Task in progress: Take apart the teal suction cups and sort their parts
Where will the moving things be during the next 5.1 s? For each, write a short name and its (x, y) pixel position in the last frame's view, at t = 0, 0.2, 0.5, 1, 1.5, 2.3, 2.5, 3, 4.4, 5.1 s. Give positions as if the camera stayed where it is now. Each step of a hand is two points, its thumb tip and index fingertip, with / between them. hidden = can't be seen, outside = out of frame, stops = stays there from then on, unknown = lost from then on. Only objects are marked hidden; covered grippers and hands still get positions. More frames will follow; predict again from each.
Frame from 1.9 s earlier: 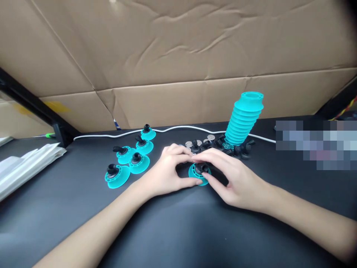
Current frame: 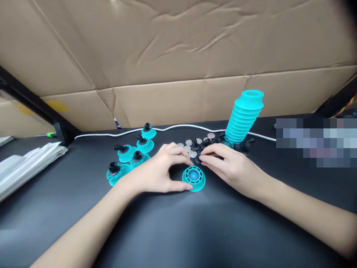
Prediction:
teal suction cup: (194, 178) (194, 178) (199, 168) (197, 174) (200, 176) (200, 176) (201, 176) (200, 177) (211, 148) (256, 85)
small metal disc: (194, 176) (194, 175) (198, 168) (198, 175) (199, 174) (200, 176) (200, 176) (199, 178) (199, 180) (189, 163)
left hand: (192, 189)/(194, 171) (193, 188)/(197, 170) (196, 178)/(204, 160) (188, 172)/(195, 175) (193, 183)/(203, 181) (192, 180)/(202, 181) (193, 181)/(203, 181) (196, 185)/(196, 184) (203, 187)/(207, 185) (188, 162)/(190, 160)
right hand: (210, 162)/(199, 162) (208, 165)/(196, 158) (208, 163)/(200, 155) (207, 181)/(202, 179) (209, 184)/(200, 180) (210, 185)/(202, 185) (210, 187)/(200, 185) (210, 188)/(200, 186) (218, 158)/(208, 138) (258, 93)/(257, 71)

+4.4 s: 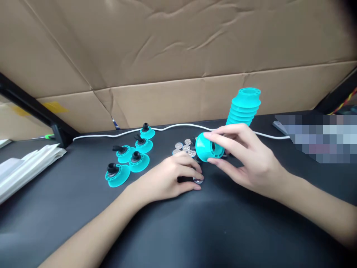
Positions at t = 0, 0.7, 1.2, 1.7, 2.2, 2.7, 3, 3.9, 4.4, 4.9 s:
teal suction cup: (209, 147) (253, 82) (249, 93) stops
teal suction cup: (139, 162) (139, 162) (141, 161) (160, 167) (180, 185) (187, 173) (192, 174) (198, 178) (199, 177) (198, 175)
black plastic knob: (136, 156) (136, 156) (147, 159) (158, 162) (181, 182) (188, 167) (194, 168) (200, 170) (200, 170) (199, 167)
small metal disc: (197, 179) (188, 163) (186, 163) (186, 163) (186, 163) hidden hidden hidden hidden hidden
left hand: (202, 187)/(206, 184) (186, 162)/(189, 160) (149, 152)/(139, 153) (163, 170)/(165, 160) (184, 199)/(185, 177) (195, 186)/(189, 167) (202, 189)/(191, 170) (206, 194)/(200, 171) (205, 191)/(202, 171) (203, 188)/(198, 171)
right hand: (216, 157)/(205, 137) (255, 90)/(254, 68) (249, 93)/(241, 85) (249, 95)/(250, 73) (224, 153)/(215, 149) (210, 181)/(194, 170) (206, 179)/(192, 165) (204, 177)/(195, 168) (205, 172)/(198, 167) (203, 173)/(192, 163)

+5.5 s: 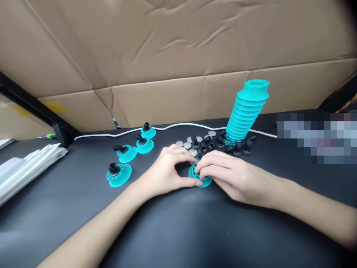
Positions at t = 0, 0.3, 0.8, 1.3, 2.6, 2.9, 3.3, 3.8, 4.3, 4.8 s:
right hand: (212, 176)/(201, 183) (207, 174)/(201, 171) (205, 170)/(195, 164) (204, 173)/(192, 162) (207, 175)/(191, 163) (206, 174)/(194, 162) (208, 175)/(192, 158) (206, 175)/(195, 158) (207, 175)/(191, 160) (205, 176)/(195, 168)

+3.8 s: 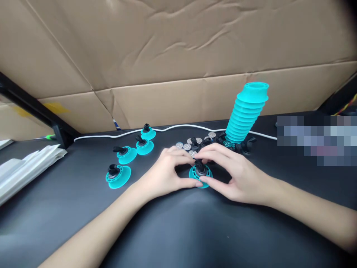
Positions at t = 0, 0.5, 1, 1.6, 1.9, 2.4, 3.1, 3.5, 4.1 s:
black plastic knob: (200, 167) (201, 169) (203, 171) (202, 170) (202, 170) (202, 171) (202, 171) (201, 169) (222, 159)
right hand: (206, 177)/(195, 160) (208, 177)/(191, 162) (205, 179)/(195, 171) (206, 169)/(200, 168) (203, 178)/(193, 166) (207, 178)/(192, 167) (207, 179)/(193, 170) (211, 172)/(202, 166) (225, 163)/(222, 163)

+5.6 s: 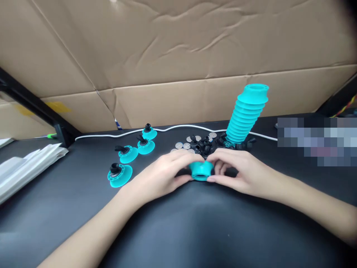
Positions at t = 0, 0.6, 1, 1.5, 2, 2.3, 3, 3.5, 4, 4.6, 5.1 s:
teal suction cup: (201, 170) (204, 176) (204, 177) (205, 176) (204, 160) (211, 161) (213, 156) (214, 155) (213, 153) (265, 79) (260, 87)
teal suction cup: (146, 147) (146, 147) (146, 147) (146, 147) (146, 147) (146, 147) (146, 147) (146, 147) (147, 149) (148, 151) (154, 162)
small metal disc: hidden (203, 176) (203, 177) (204, 178) (203, 179) (203, 179) (182, 162) (180, 156) (183, 155) stops
left hand: (194, 177)/(203, 164) (198, 182)/(206, 181) (196, 184)/(207, 183) (197, 183)/(206, 183) (194, 158)/(197, 165) (201, 167)/(206, 170) (186, 166)/(190, 163) (180, 160)/(177, 157) (173, 146)/(171, 146) (148, 144)/(151, 145) (155, 147)/(155, 152)
right hand: (211, 179)/(205, 169) (217, 183)/(204, 183) (215, 184)/(204, 184) (216, 186)/(204, 186) (217, 172)/(205, 154) (216, 169)/(208, 153) (218, 164)/(209, 140) (218, 165)/(208, 141) (220, 162)/(211, 141) (262, 91)/(266, 59) (258, 92)/(252, 78)

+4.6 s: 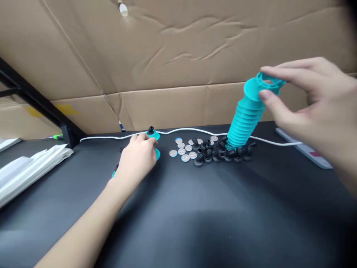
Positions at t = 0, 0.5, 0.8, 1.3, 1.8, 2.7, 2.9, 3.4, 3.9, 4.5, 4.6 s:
teal suction cup: (263, 87) (259, 94) stops
teal suction cup: (153, 153) (158, 163) (166, 171) (179, 175) (194, 179) (203, 177) (204, 178) (202, 177) (202, 175) (206, 178) (206, 179)
black plastic knob: hidden hidden hidden (175, 167) (192, 171) (205, 173) (208, 172) (208, 173) (206, 170) (209, 171) (209, 169)
left hand: (152, 146)/(154, 147) (159, 149)/(159, 153) (171, 154)/(169, 159) (194, 177)/(182, 167) (197, 193)/(196, 170) (205, 192)/(198, 176) (206, 192)/(199, 177) (207, 189)/(197, 176) (207, 185)/(196, 174) (210, 192)/(203, 176) (210, 193)/(204, 175)
right hand: (261, 98)/(264, 70) (257, 98)/(252, 85) (255, 99)/(247, 86) (254, 103)/(254, 80) (235, 147)/(228, 142) (211, 178)/(196, 177) (206, 188)/(200, 178) (206, 181)/(203, 178) (204, 177)/(207, 178) (210, 175)/(200, 169) (210, 174)/(200, 166)

